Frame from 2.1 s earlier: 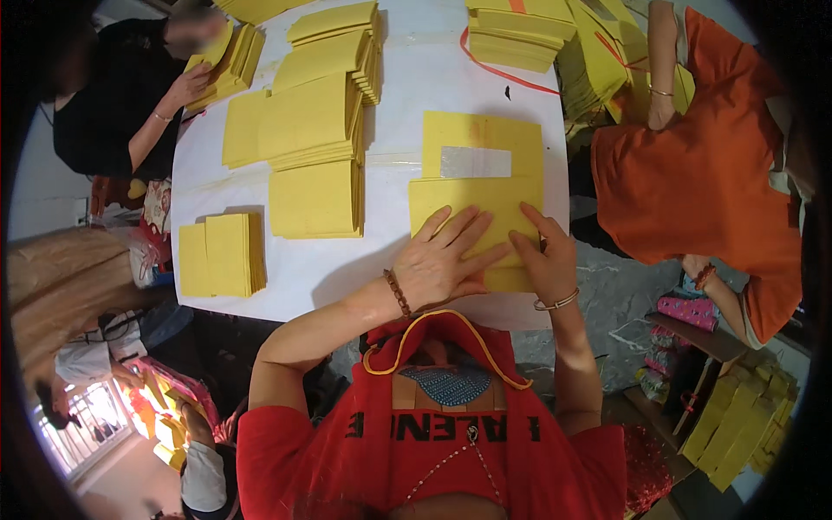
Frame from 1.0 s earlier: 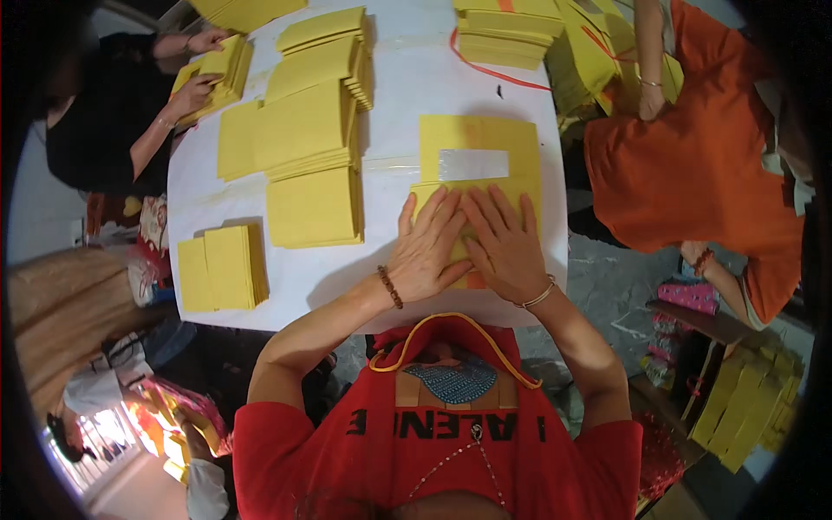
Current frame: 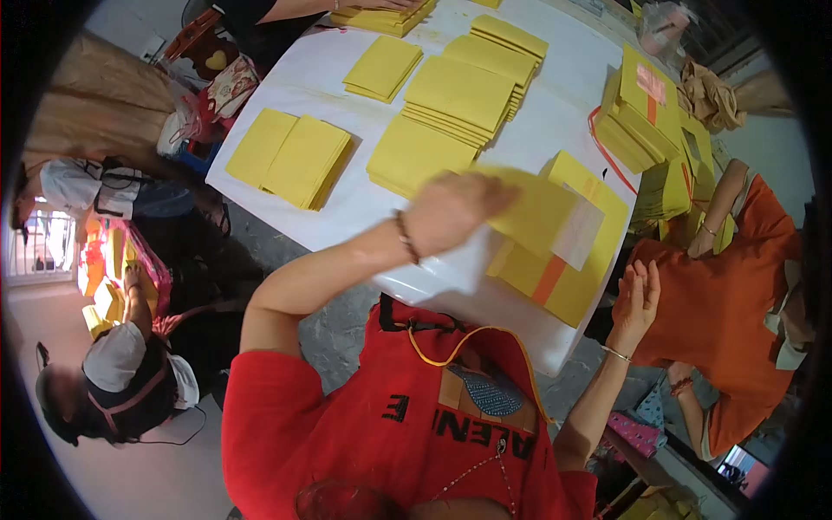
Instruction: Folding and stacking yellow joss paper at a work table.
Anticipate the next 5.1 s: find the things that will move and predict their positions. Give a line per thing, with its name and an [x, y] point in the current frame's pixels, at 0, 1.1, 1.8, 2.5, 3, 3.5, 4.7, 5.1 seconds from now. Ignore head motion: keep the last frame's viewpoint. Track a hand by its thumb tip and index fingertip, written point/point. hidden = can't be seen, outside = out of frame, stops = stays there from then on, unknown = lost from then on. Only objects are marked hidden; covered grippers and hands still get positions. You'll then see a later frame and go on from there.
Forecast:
yellow joss paper bundle: [517, 205] [420, 164] [424, 156] stops
yellow joss paper bundle: [567, 247] [567, 247] [579, 243] [586, 241] [578, 240] [570, 261] [576, 246] [574, 246]
left hand: [487, 218]/[511, 189] [414, 212]/[433, 187] [508, 280]/[514, 268] [520, 254]/[516, 249] [510, 237]/[534, 237] [512, 247]/[507, 244] [516, 257]/[527, 239] [515, 253]/[523, 243]
right hand: [641, 279]/[649, 262] [585, 282]/[592, 268] [577, 289]/[571, 284] [585, 304]/[579, 277] [572, 290]/[580, 272] [580, 297]/[590, 279] [578, 282]/[594, 267] [579, 279]/[594, 264]

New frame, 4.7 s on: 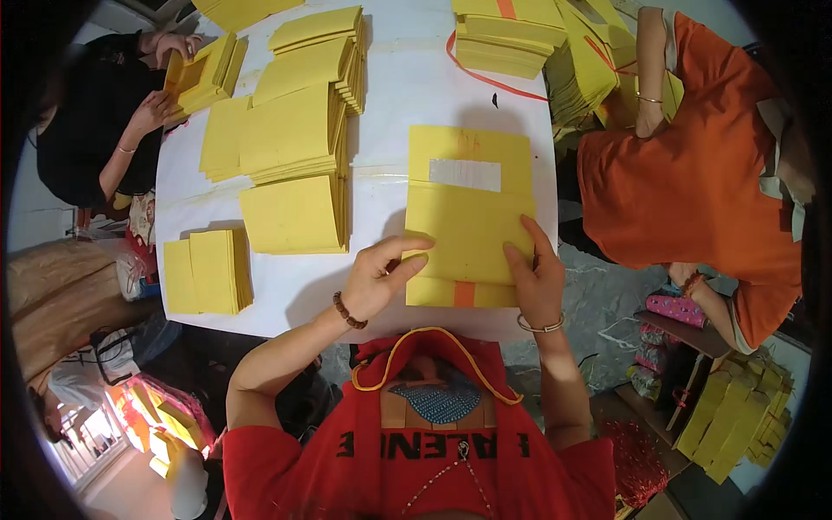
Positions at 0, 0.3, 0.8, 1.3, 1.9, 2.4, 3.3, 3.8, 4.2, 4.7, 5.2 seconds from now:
yellow joss paper bundle: [469, 234] [469, 234] [467, 233] [466, 235] [466, 236] [463, 238] [330, 234] [302, 210] [304, 209] [311, 211] [307, 216]
left hand: [422, 267]/[425, 240] [420, 262]/[426, 244] [419, 259]/[422, 241] [466, 273]/[489, 229] [438, 253]/[447, 193] [461, 281]/[473, 229] [332, 248]/[335, 215] [309, 234]/[317, 206] [312, 234]/[309, 207] [295, 220]/[276, 198] [314, 223]/[310, 196]
right hand: [510, 250]/[522, 221] [509, 247]/[521, 219] [508, 246]/[520, 220] [506, 244]/[519, 220] [445, 265]/[459, 215] [476, 267]/[489, 211] [458, 338]/[467, 296] [359, 229]/[359, 210] [343, 215]/[351, 191] [331, 223]/[346, 191] [328, 230]/[336, 198]

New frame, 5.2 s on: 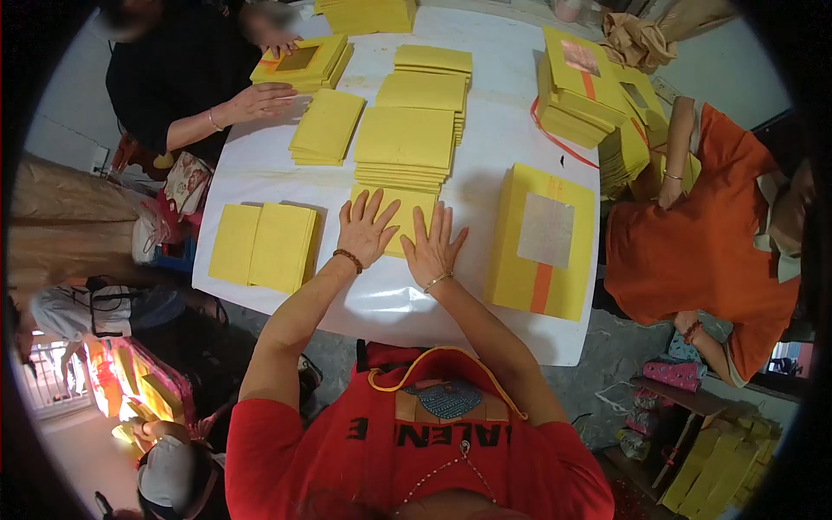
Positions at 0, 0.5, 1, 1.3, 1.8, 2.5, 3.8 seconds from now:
left hand: [393, 228]/[396, 202] [385, 252]/[389, 217] [385, 251]/[392, 211] [384, 248]/[394, 209] [452, 266]/[464, 234] [508, 282]/[500, 276] [499, 266]/[514, 254]
right hand: [406, 237]/[421, 210] [398, 248]/[404, 220] [537, 310]/[536, 279] [599, 298]/[602, 275] [572, 282]/[574, 268] [591, 280]/[567, 278] [566, 277]/[567, 262]

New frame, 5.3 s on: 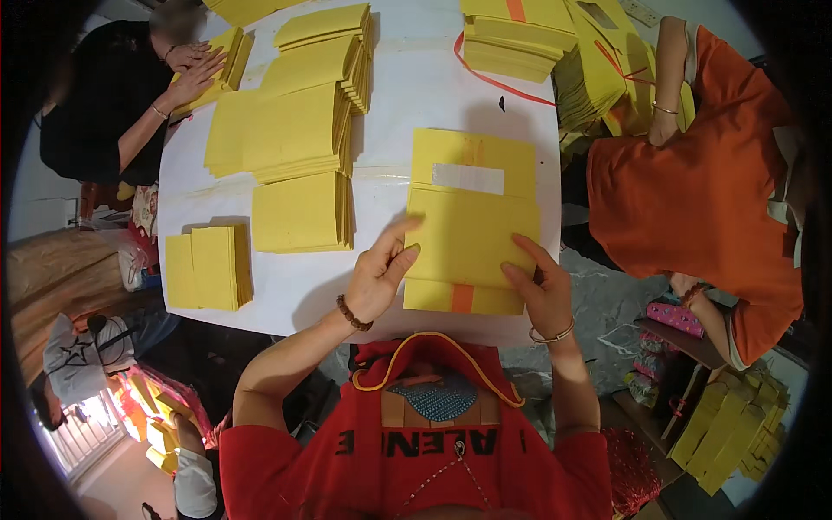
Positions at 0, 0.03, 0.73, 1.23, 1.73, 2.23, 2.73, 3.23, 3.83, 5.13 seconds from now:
yellow joss paper bundle: [472, 237] [472, 236] [471, 236] [472, 235] [468, 238] [470, 236] [466, 237] [465, 240] [342, 228] [309, 209]
left hand: [415, 257]/[413, 223] [415, 258]/[415, 225] [423, 258]/[423, 232] [423, 258]/[423, 232] [477, 302]/[491, 242] [443, 256]/[447, 191] [453, 275]/[461, 224] [463, 267]/[479, 237] [339, 243]/[336, 210] [328, 242]/[336, 213]
right hand: [507, 270]/[516, 237] [507, 270]/[516, 237] [507, 265]/[515, 237] [506, 261]/[514, 234] [507, 267]/[523, 232] [447, 264]/[465, 215] [468, 269]/[480, 213] [488, 256]/[499, 198] [579, 236]/[590, 191] [501, 265]/[500, 239]

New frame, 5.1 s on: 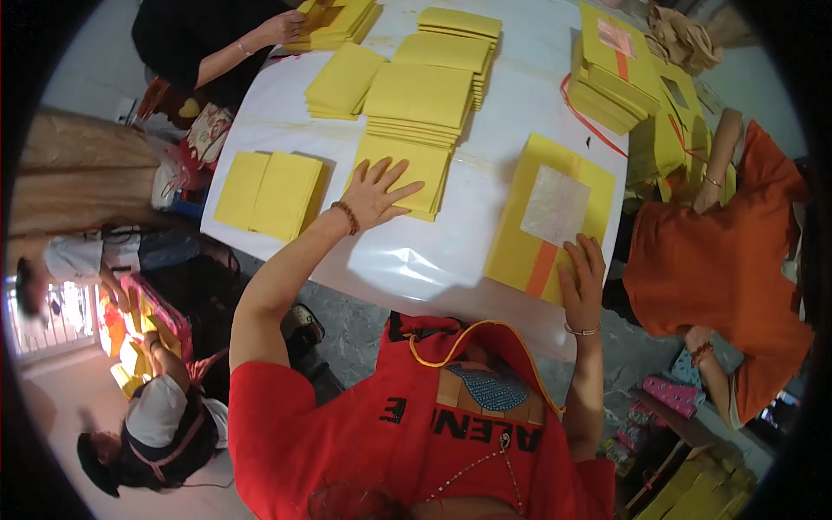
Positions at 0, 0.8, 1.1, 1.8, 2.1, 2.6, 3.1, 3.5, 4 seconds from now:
yellow joss paper bundle: [553, 218] [553, 218] [553, 218] [552, 218] [551, 219] [552, 215] [552, 206] [550, 235] [551, 241]
left hand: [403, 212]/[421, 186] [400, 211]/[426, 176] [490, 290]/[516, 262] [504, 261]/[492, 257] [502, 261]/[494, 257] [504, 257]/[498, 251] [498, 229]/[517, 212] [490, 243]/[511, 238] [504, 230]/[503, 229]

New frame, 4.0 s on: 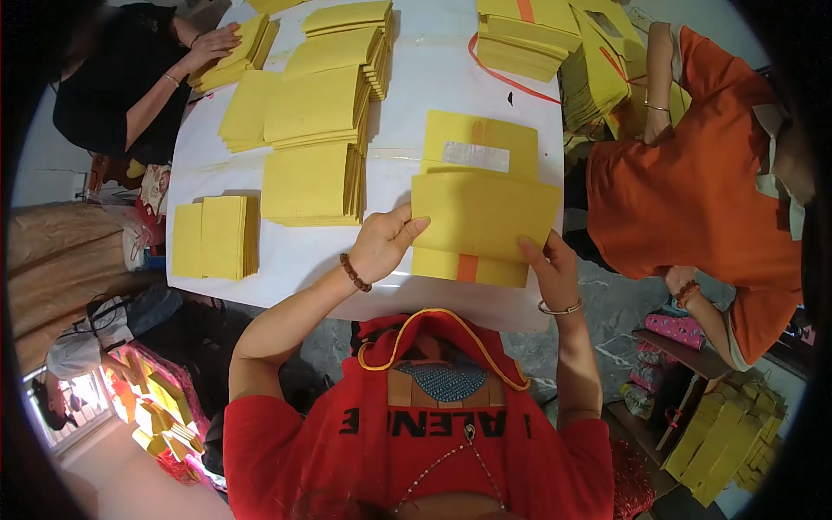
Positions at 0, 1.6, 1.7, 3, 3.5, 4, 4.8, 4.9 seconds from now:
yellow joss paper bundle: [484, 217] [480, 214] [480, 214] [475, 212] [476, 214] [479, 208] [488, 196] [481, 197]
left hand: [426, 219]/[427, 217] [427, 231]/[421, 216] [427, 231]/[421, 216] [457, 281]/[469, 234] [443, 246]/[458, 205] [448, 239]/[462, 199] [486, 234]/[491, 204] [478, 224]/[484, 197]
right hand: [520, 246]/[518, 235] [519, 235]/[526, 214] [519, 234]/[526, 214] [462, 243]/[470, 203] [457, 250]/[467, 207] [500, 232]/[504, 195] [579, 196]/[573, 169] [576, 199]/[570, 174]

